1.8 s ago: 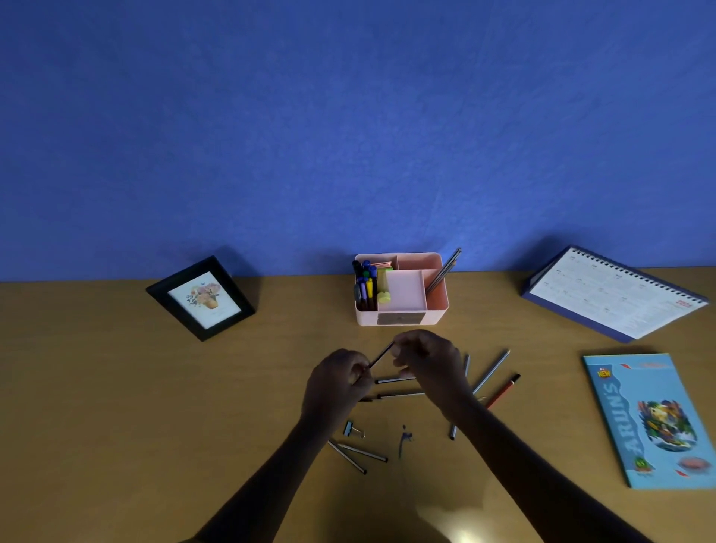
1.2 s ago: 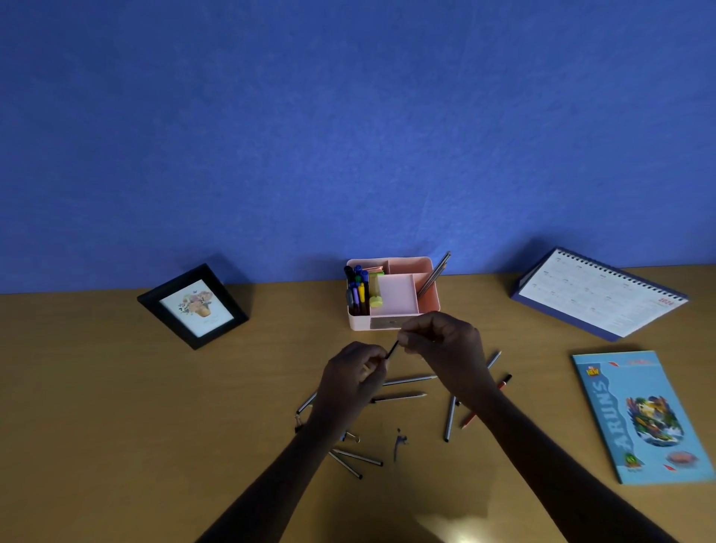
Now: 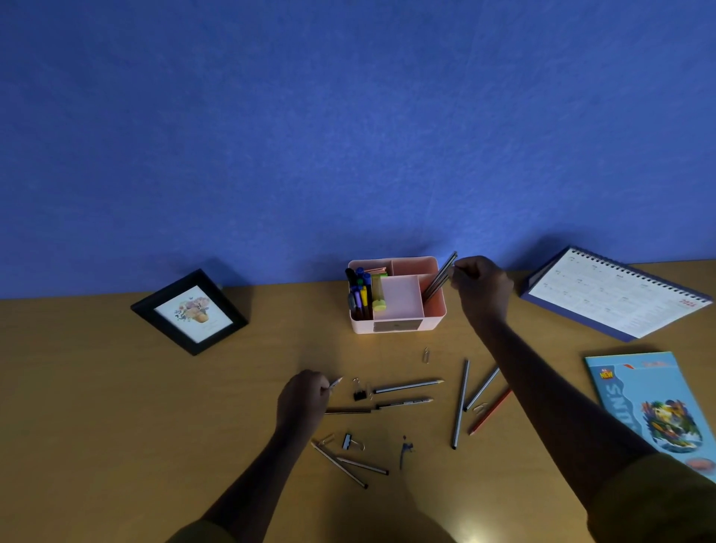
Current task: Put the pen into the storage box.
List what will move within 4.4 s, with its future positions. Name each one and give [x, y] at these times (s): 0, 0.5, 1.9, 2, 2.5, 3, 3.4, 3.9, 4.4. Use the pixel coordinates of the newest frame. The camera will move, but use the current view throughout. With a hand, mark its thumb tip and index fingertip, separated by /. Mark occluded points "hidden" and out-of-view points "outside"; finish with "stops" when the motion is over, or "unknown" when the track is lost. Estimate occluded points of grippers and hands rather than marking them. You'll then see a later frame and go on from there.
short grey pencil: [333, 385] [349, 367] [436, 286] [434, 288] [432, 288] hidden hidden hidden hidden
grey striped pencil: [408, 385] [408, 385] [408, 385] [408, 385] [408, 385] [421, 380] [425, 371] [443, 347] [443, 283]
left hand: [329, 389]/[327, 394] [345, 373]/[344, 367] [403, 381]/[400, 368] [403, 382]/[400, 368] [400, 383]/[399, 373] [401, 383]/[401, 383] [410, 380]/[409, 374] [422, 365]/[421, 356] [412, 400]/[407, 384]
right hand: [457, 270]/[455, 272] [454, 287]/[453, 288] [449, 271]/[444, 271] [444, 273]/[441, 273] [440, 272]/[441, 267] [445, 333]/[444, 329] [448, 355]/[457, 351] [471, 330]/[470, 329] [463, 267]/[458, 267]

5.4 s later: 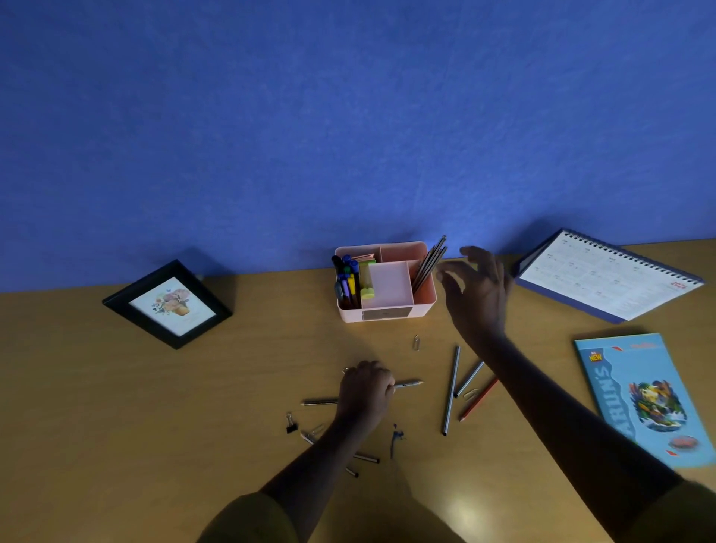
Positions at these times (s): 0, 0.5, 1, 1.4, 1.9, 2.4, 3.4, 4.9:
silver printed pencil: [404, 384] [419, 370] [433, 321] [428, 269] [419, 284] hidden hidden hidden
brown pencil: [324, 401] [324, 401] [324, 401] [324, 401] [324, 401] [341, 416] [427, 403] [422, 296]
left hand: [392, 384]/[392, 382] [406, 374]/[404, 369] [400, 361]/[397, 351] [354, 376]/[350, 370] [322, 389]/[323, 381] [336, 402]/[336, 392] [407, 373]/[407, 364] [333, 382]/[337, 376]
right hand: [449, 276]/[449, 268] [439, 373]/[431, 361] [463, 315]/[455, 308] [456, 264]/[447, 252] [433, 279]/[428, 262] [444, 285]/[440, 274] [419, 378]/[412, 367] [436, 272]/[429, 282]

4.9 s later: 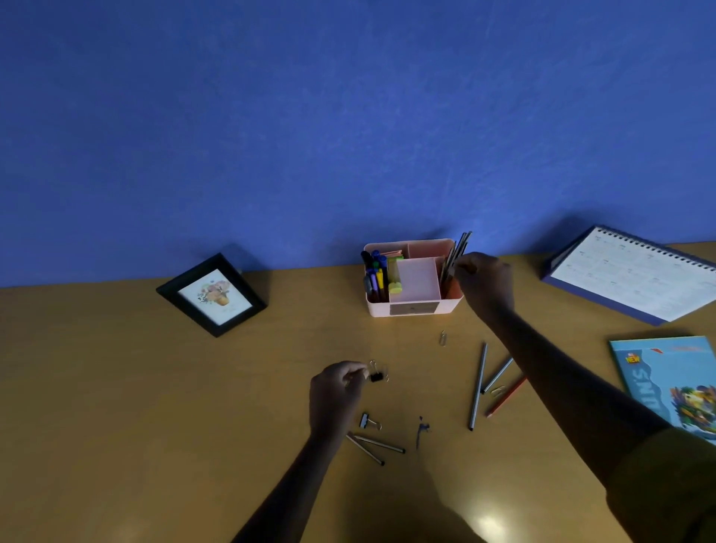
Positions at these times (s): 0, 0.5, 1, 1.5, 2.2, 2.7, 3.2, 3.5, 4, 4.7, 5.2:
grey pencil with black end: [365, 449] [365, 449] [365, 449] [364, 465] [451, 331] [451, 275] [449, 279] hidden hidden hidden hidden
short grey pencil with black end: [379, 443] [379, 443] [379, 443] [379, 443] [379, 443] [379, 443] [395, 453] [397, 450] [414, 435] [427, 372] [470, 289]
left hand: [362, 371]/[366, 366] [369, 418]/[368, 415] [343, 426]/[341, 452] [351, 428]/[350, 452] [418, 415]/[407, 400] [391, 456]/[393, 432] [388, 449]/[390, 441] [390, 442]/[390, 442] [408, 433]/[407, 429] [415, 367]/[420, 372] [424, 384]/[426, 390]
right hand: [464, 267]/[457, 277] [457, 292]/[453, 291] [432, 397]/[430, 387] [411, 418]/[406, 406] [474, 311]/[468, 303] [465, 258]/[459, 260] [461, 261]/[455, 255] [465, 287]/[457, 288] [451, 384]/[446, 377] [456, 376]/[453, 367] [492, 278]/[485, 274]

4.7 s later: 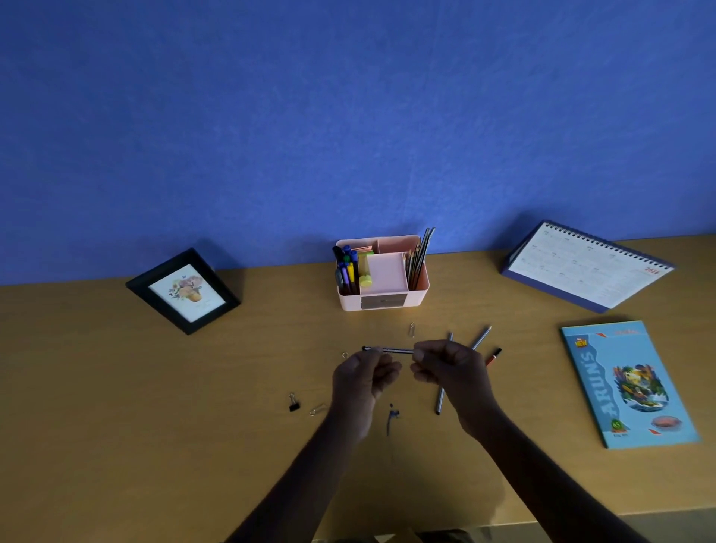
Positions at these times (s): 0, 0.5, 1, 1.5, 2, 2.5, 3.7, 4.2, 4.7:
short grey pencil with black end: [390, 350] [427, 272] [407, 266] hidden hidden hidden hidden hidden hidden
long blue-grey pencil: [440, 397] [440, 397] [440, 397] [440, 397] [440, 397] [452, 356] [421, 261] hidden hidden
left hand: [382, 352]/[388, 357] [391, 368]/[394, 375] [387, 389]/[390, 388] [410, 397]/[406, 393] [450, 398]/[440, 391] [439, 400]/[437, 393] [429, 403]/[424, 364] [430, 389]/[425, 366] [447, 374]/[444, 368]
right hand: [420, 358]/[418, 350] [451, 266]/[445, 263] [417, 249]/[415, 259] [445, 278]/[438, 280] [456, 341]/[453, 348] [452, 334]/[449, 335] [426, 242]/[421, 241] [453, 268]/[451, 271] [501, 331]/[490, 334]

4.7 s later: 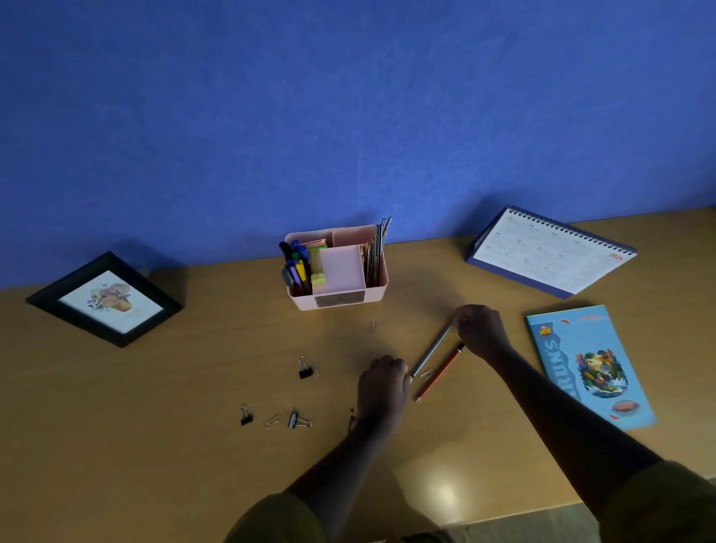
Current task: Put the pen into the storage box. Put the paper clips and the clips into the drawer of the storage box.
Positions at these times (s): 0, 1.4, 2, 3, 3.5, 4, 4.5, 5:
blue-grey pencil: [433, 348] [376, 245] [370, 248] hidden hidden hidden hidden hidden
red pencil: [440, 373] [440, 373] [440, 373] [443, 371] [422, 329] [393, 262] [368, 269] [364, 250]
left hand: [409, 373]/[406, 366] [408, 381]/[405, 378] [409, 384]/[405, 376] [420, 389]/[415, 383] [419, 324]/[414, 327] [363, 338]/[364, 339] [319, 360]/[322, 359] [308, 337]/[304, 312]
right hand: [465, 324]/[454, 327] [398, 214]/[395, 209] [395, 235]/[390, 236] [465, 354]/[458, 344] [424, 335]/[415, 325] [395, 237]/[396, 238] [367, 248]/[369, 252] [374, 266]/[369, 269]

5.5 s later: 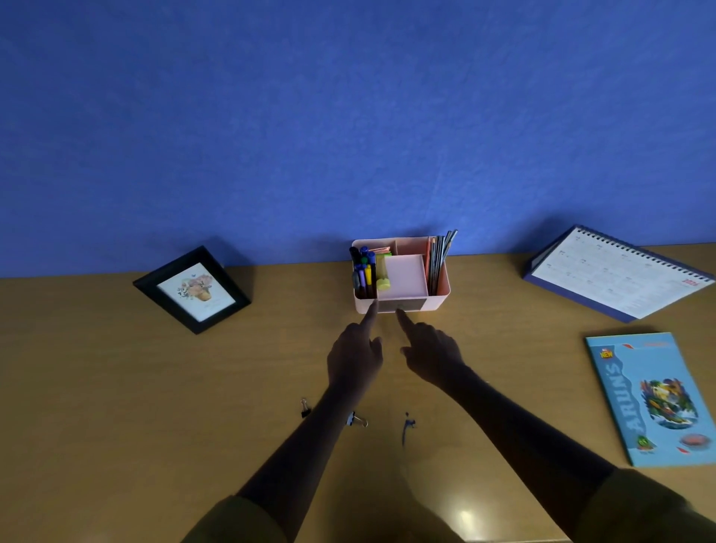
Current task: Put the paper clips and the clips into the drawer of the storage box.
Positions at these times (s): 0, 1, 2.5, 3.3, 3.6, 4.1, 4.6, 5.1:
translucent storage box drawer: [402, 305] [400, 321] stops
blue-black binder clip: [354, 419] [354, 419] [355, 426] [403, 377] [401, 322] [389, 325] stops
small black binder clip: [305, 411] [305, 411] [305, 411] [305, 411] [303, 408] [302, 407] [307, 401] [365, 374]
left hand: [377, 336]/[369, 296] [375, 338]/[370, 295] [352, 432]/[354, 408] [348, 415]/[345, 403] [313, 414]/[300, 415] [304, 410]/[301, 408] [311, 405]/[304, 401] [362, 391]/[358, 379]
right hand: [403, 350]/[402, 304] [402, 374]/[405, 325] [410, 439]/[400, 428] [419, 380]/[417, 382] [417, 323]/[415, 329] [406, 319]/[412, 322] [406, 323]/[407, 324] [376, 380]/[377, 382]

